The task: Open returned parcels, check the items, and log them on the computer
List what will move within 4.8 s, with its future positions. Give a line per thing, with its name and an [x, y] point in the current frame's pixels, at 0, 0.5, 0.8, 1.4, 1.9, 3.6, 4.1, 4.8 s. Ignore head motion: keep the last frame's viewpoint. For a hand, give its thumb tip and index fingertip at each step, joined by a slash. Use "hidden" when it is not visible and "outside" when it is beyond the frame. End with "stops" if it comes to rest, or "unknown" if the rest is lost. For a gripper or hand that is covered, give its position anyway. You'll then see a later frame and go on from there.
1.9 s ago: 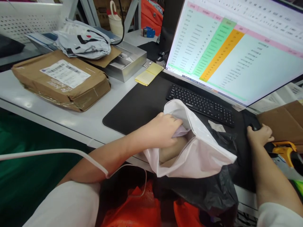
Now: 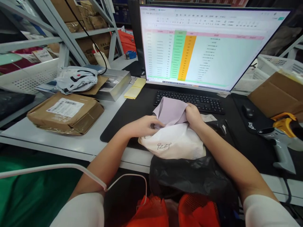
white plastic zip bag: [174, 142] [171, 145] [171, 145] [171, 145] [171, 145] [165, 150] [167, 147] [167, 147]
lavender garment: [171, 112] [165, 107] [162, 107] [159, 118] [160, 115] [162, 136] [166, 120] [160, 119]
left hand: [160, 132]/[164, 128] [153, 114]/[153, 99] [145, 106]/[148, 110] [149, 111]/[142, 114] unknown
right hand: [184, 106]/[182, 109] [177, 108]/[175, 112] [179, 109]/[175, 107] [174, 112]/[172, 117] [174, 108]/[179, 120] [180, 133]/[177, 132] [180, 130]/[180, 131] [180, 119]/[181, 117]

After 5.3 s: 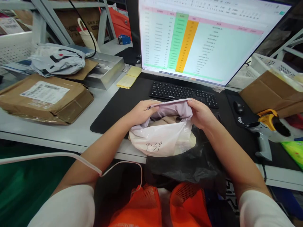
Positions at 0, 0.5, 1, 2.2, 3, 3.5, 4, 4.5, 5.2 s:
white plastic zip bag: [162, 137] [162, 137] [162, 137] [162, 137] [162, 136] [163, 138] [165, 139] [180, 136] [174, 138]
lavender garment: [168, 110] [157, 105] [160, 108] [170, 109] [163, 110] [155, 116] [157, 113] [174, 120] [178, 120]
left hand: [158, 107]/[160, 109] [147, 88]/[147, 101] [151, 95]/[142, 108] [155, 100]/[146, 109] [160, 117]/[153, 119] [151, 113]/[153, 109] [141, 106]/[142, 104] [165, 134]/[172, 125] [175, 115]/[173, 116]
right hand: [185, 102]/[184, 105] [178, 114]/[181, 116] [187, 102]/[187, 105] [205, 93]/[201, 100] [174, 116]/[169, 116] [172, 112]/[175, 116] [175, 110]/[179, 106] [195, 120]/[197, 120] [181, 150]/[188, 152]

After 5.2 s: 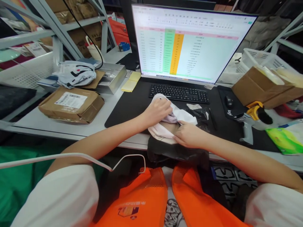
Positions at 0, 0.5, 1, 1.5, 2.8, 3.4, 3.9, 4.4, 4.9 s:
lavender garment: [171, 115] [162, 100] stops
beige garment: [169, 127] [170, 125] [169, 107] [165, 103] [160, 107] [160, 98] [157, 105] [158, 96] [171, 106]
left hand: [167, 112]/[167, 112] [165, 131]/[173, 122] [160, 106]/[161, 106] [159, 96]/[158, 101] [160, 107]/[162, 99] [142, 91]/[153, 88] [149, 94]/[149, 99] [155, 102]/[154, 94] [168, 110]/[169, 103]
right hand: [173, 137]/[179, 139] [177, 129]/[178, 128] [181, 103]/[179, 104] [169, 114]/[167, 111] [161, 104]/[158, 104] [161, 93]/[161, 96] [155, 98]/[156, 94] [170, 99]/[170, 97] [175, 120]/[173, 119]

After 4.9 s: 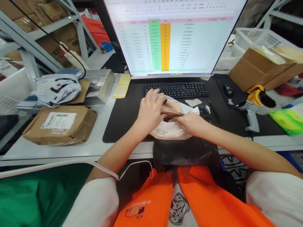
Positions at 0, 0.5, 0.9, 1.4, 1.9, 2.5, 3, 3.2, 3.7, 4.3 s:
white plastic zip bag: [170, 130] [172, 133] [170, 132] [172, 132] [170, 132] [169, 134] [171, 130] [169, 128] [171, 126] [164, 108]
lavender garment: [159, 103] [159, 103] [159, 103] [159, 103] [159, 103] [159, 103] [170, 101] [157, 104] [163, 108] hidden
beige garment: [170, 108] [156, 114] [153, 111] [158, 110] [164, 109] [164, 109] hidden hidden hidden hidden
beige garment: hidden [179, 127] [184, 122] [205, 116] [199, 110] [201, 112] [179, 114] [164, 115] [168, 116] hidden
left hand: [168, 113]/[167, 105] [173, 124]/[168, 125] [172, 125]/[172, 123] [184, 126]/[192, 121] [192, 110]/[185, 113] [189, 123]/[185, 116] [171, 110]/[175, 103] [150, 117]/[152, 109] [143, 120]/[142, 120] [119, 98]/[119, 102]
right hand: [177, 122]/[175, 120] [182, 133]/[181, 126] [193, 121]/[194, 124] [221, 100]/[218, 109] [220, 99]/[221, 107] [227, 100]/[225, 109] [186, 113]/[187, 118] [170, 121]/[173, 122] [197, 110]/[195, 112] [200, 89]/[197, 87]

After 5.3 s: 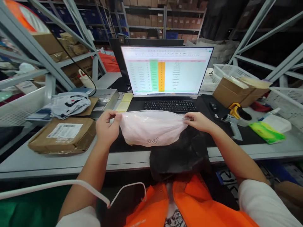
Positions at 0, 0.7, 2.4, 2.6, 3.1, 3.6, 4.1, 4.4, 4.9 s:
white plastic zip bag: [152, 128] [174, 127] hidden hidden hidden hidden hidden hidden hidden
left hand: [119, 114]/[118, 116] [155, 113]/[152, 116] [64, 176]/[68, 174] [130, 130]/[130, 131] [156, 112]/[153, 108] stops
right hand: [185, 120]/[183, 121] [205, 115]/[201, 118] [209, 105]/[212, 102] stops

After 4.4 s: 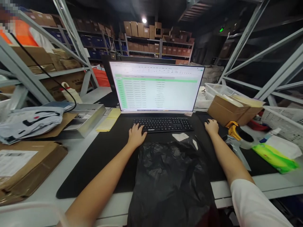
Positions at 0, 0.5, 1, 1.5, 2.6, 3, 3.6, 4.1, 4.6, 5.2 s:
right hand: [206, 123]/[208, 120] [206, 122]/[207, 119] [206, 122]/[207, 119] [206, 122]/[207, 119] [161, 125]/[159, 124] [159, 131]/[157, 128] [152, 130]/[152, 126] [162, 123]/[166, 119] [162, 124]/[166, 119] [161, 124]/[163, 118]

